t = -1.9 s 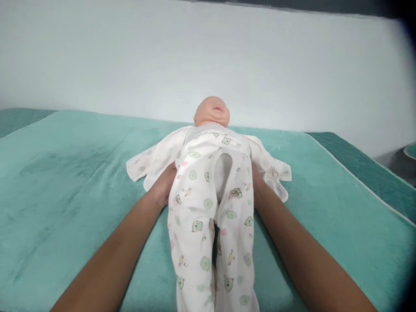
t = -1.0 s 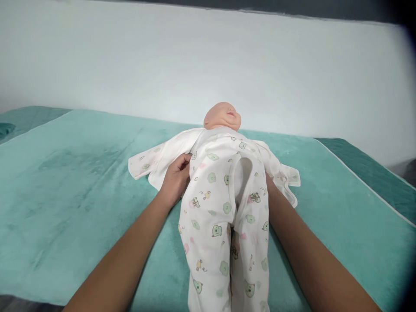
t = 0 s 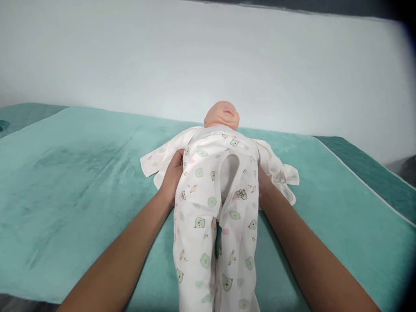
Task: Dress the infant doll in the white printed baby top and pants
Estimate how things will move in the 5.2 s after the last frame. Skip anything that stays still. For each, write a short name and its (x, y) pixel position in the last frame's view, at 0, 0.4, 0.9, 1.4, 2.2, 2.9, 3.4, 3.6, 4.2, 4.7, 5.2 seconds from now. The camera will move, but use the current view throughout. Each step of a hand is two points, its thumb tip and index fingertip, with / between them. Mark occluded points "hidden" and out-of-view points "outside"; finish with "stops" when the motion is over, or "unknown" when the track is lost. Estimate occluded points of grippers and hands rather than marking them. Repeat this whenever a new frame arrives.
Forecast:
white printed baby pants: (217, 212) (216, 209) (216, 203) (216, 202) (216, 202) (217, 201) (214, 202) (215, 202) (214, 205) (213, 205) (209, 214)
left hand: (195, 165)/(195, 156) (195, 163)/(196, 154) (193, 154)/(200, 155) (188, 151)/(201, 151) (190, 149)/(203, 151) (191, 151)/(195, 149) (197, 151)/(200, 154) (192, 150)/(194, 153) (195, 157)/(202, 154) (188, 154)/(194, 160) (173, 159)/(179, 167)
right hand: (237, 161)/(235, 159) (235, 160)/(231, 158) (237, 158)/(232, 156) (236, 160)/(233, 156) (237, 162)/(234, 157) (246, 147)/(240, 143) (213, 136)/(219, 142) (214, 132)/(221, 138) (198, 141)/(203, 143) (204, 134)/(204, 137) (219, 261)/(210, 232)

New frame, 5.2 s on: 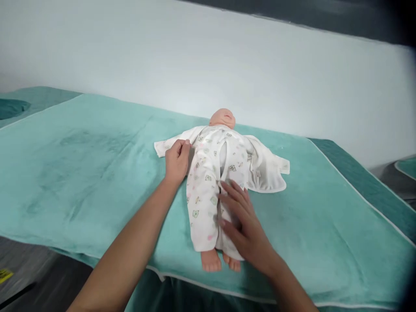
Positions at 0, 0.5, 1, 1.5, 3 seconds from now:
white printed baby pants: (216, 184) (221, 187) (223, 192) stops
left hand: (188, 142)/(191, 150) (188, 216)/(193, 212) (202, 263)/(205, 251) (202, 265)/(201, 263) (186, 204)/(188, 195)
right hand: (223, 218)/(218, 196) (222, 247)/(213, 238) (219, 256)/(214, 261) (237, 277)/(233, 263) (263, 207)/(256, 199)

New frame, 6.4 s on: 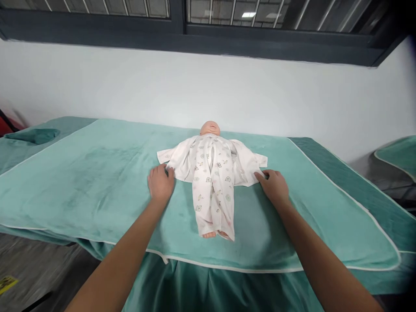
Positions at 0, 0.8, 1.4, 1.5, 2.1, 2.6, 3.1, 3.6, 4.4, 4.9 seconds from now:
white printed baby top: (240, 161) (224, 156) (213, 150) (218, 145) (219, 153) (201, 155) (201, 156) (209, 154) (213, 151) (207, 157)
left hand: (171, 169)/(167, 166) (172, 171)/(168, 167) (171, 171)/(168, 167) (171, 171)/(169, 168) (171, 172)/(169, 168) (170, 173)/(169, 170) (171, 173)/(170, 171) (174, 168)/(170, 165) (191, 152)/(188, 154) (200, 182)/(208, 175)
right hand: (258, 174)/(263, 174) (228, 180)/(230, 175) (218, 156)/(216, 156) (197, 159)/(195, 158) (190, 159)/(190, 155) (195, 143)/(199, 141) (194, 148)/(197, 144) (209, 136)/(207, 135) (217, 146)/(215, 139) (198, 142)/(205, 143)

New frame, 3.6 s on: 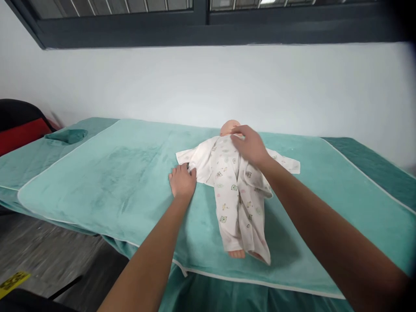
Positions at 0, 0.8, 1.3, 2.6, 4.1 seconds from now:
infant doll: (229, 127) (229, 127) (229, 127) (229, 127) (246, 134)
white printed baby pants: (239, 199) (239, 199) (239, 199) (239, 199) (248, 216)
white printed baby top: (233, 156) (239, 154) (233, 161) (232, 161) (244, 160)
left hand: (193, 169)/(188, 165) (215, 154)/(211, 155) (225, 188)/(236, 180) (179, 161)/(178, 149) (240, 250)/(248, 238)
right hand: (234, 136)/(231, 134) (243, 147)/(239, 138) (220, 142)/(227, 143) (237, 132)/(238, 134) (262, 248)/(255, 237)

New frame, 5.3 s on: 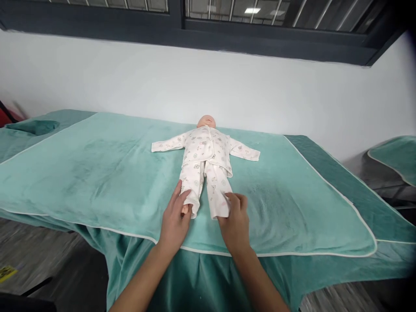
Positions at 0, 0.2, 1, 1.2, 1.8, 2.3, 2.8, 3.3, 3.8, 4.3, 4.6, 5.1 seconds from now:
white printed baby pants: (205, 185) (206, 185) (204, 184) (204, 184) (203, 188) (202, 190) (201, 190) (200, 194) stops
white printed baby top: (207, 146) (207, 146) (207, 146) (207, 146) (207, 146) (207, 146) (207, 146) (207, 146) (205, 151) (203, 156) stops
left hand: (189, 205)/(192, 191) (191, 208)/(191, 191) (187, 212)/(186, 203) (178, 210)/(178, 208) (179, 222)/(181, 221) (187, 222)/(192, 212) (185, 225)/(190, 220) (191, 164)/(190, 153) (195, 128)/(198, 126) (203, 125)/(204, 129) (203, 123)/(203, 126) (206, 122)/(206, 126)
right hand: (219, 208)/(223, 194) (220, 212)/(225, 200) (196, 213)/(195, 210) (191, 213)/(189, 216) (208, 223)/(199, 211) (218, 226)/(211, 224) (219, 223)/(214, 220) (204, 175)/(206, 158) (218, 133)/(215, 132) (206, 130)/(210, 132) (209, 125)/(209, 127) (207, 122)/(208, 124)

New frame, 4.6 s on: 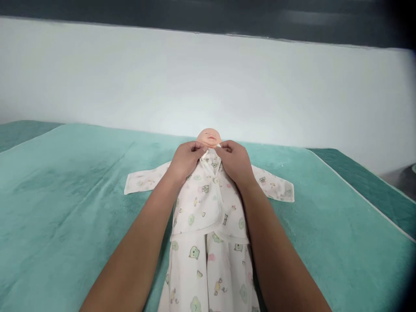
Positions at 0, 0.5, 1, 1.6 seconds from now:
right hand: (218, 149)/(218, 152) (216, 146)/(216, 148) (218, 152)/(211, 149) (214, 153)/(212, 147)

